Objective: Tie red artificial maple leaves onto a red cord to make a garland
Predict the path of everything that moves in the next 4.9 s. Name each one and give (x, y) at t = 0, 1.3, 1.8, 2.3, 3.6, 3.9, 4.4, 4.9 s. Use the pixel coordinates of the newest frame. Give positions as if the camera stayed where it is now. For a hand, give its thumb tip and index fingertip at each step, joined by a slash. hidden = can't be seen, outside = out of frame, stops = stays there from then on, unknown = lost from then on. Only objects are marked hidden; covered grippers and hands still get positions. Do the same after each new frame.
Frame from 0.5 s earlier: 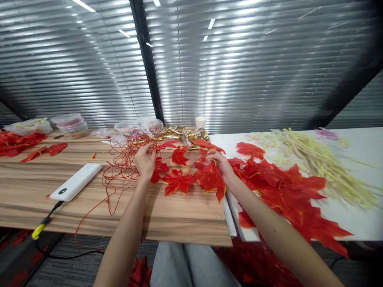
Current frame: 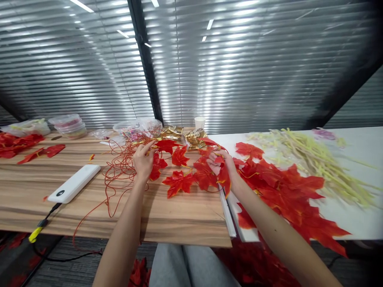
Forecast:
red maple leaf garland: (186, 169) (189, 170) (189, 171) (189, 171) (190, 171) (193, 172) stops
tangled red cord: (121, 166) (128, 163) (128, 163) (126, 163) (126, 161) (129, 161) stops
left hand: (156, 148)/(154, 141) (167, 152)/(168, 149) (170, 158)/(169, 152) (159, 153)/(161, 150) (162, 149)/(159, 146) (177, 157)/(174, 151) (170, 157)/(171, 152) (170, 156)/(171, 151)

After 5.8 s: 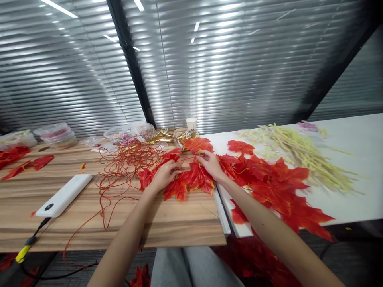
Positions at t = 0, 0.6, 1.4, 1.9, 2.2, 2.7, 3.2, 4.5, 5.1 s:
left hand: (181, 170)/(182, 170) (183, 171)/(184, 166) (183, 170)/(184, 167) (182, 168)/(185, 168) (182, 167)/(184, 166) (181, 166)/(184, 164) (181, 165)/(183, 164) (180, 167)/(181, 167) (176, 164)/(177, 166)
right hand: (198, 157)/(196, 154) (198, 157)/(197, 153) (189, 167)/(186, 167) (189, 167)/(185, 167) (189, 167)/(186, 164) (189, 167)/(184, 162) (188, 168)/(184, 165) (188, 168)/(184, 164) (190, 163)/(188, 162)

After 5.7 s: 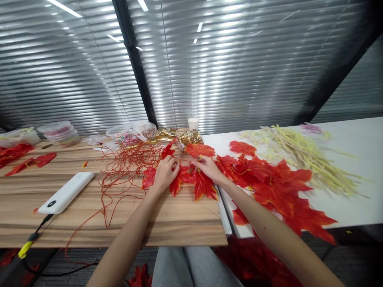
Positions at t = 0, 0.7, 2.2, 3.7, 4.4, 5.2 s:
right hand: (192, 162)/(192, 163) (191, 163)/(190, 164) (191, 164)/(191, 168) (190, 166)/(189, 170) (189, 168)/(186, 169) (189, 169)/(187, 172)

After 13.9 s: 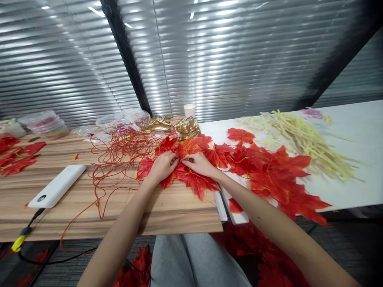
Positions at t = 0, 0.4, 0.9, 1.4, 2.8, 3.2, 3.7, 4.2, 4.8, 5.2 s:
red maple leaf garland: (184, 169) (184, 169) (184, 168) (183, 167) (181, 156) (180, 155) (180, 158) (180, 158) (179, 155) (174, 159)
tangled red cord: (119, 157) (119, 157) (118, 157) (117, 157) (113, 157) (112, 156) (111, 157) (111, 157) (117, 157) (116, 161)
left hand: (178, 160)/(179, 161) (178, 160)/(179, 161) (178, 159)/(179, 162) (180, 161)/(180, 159) (157, 141)/(157, 137) (149, 141)/(148, 138) (148, 141)/(147, 140) (149, 141)/(146, 140) (174, 152)/(173, 149) (164, 145)/(165, 145)
right hand: (183, 162)/(183, 166) (183, 162)/(183, 166) (184, 161)/(185, 166) (184, 157)/(183, 163) (195, 144)/(197, 146) (195, 143)/(199, 145) (192, 144)/(194, 148) (211, 133)/(206, 142) (184, 158)/(182, 161) (182, 161)/(179, 165)

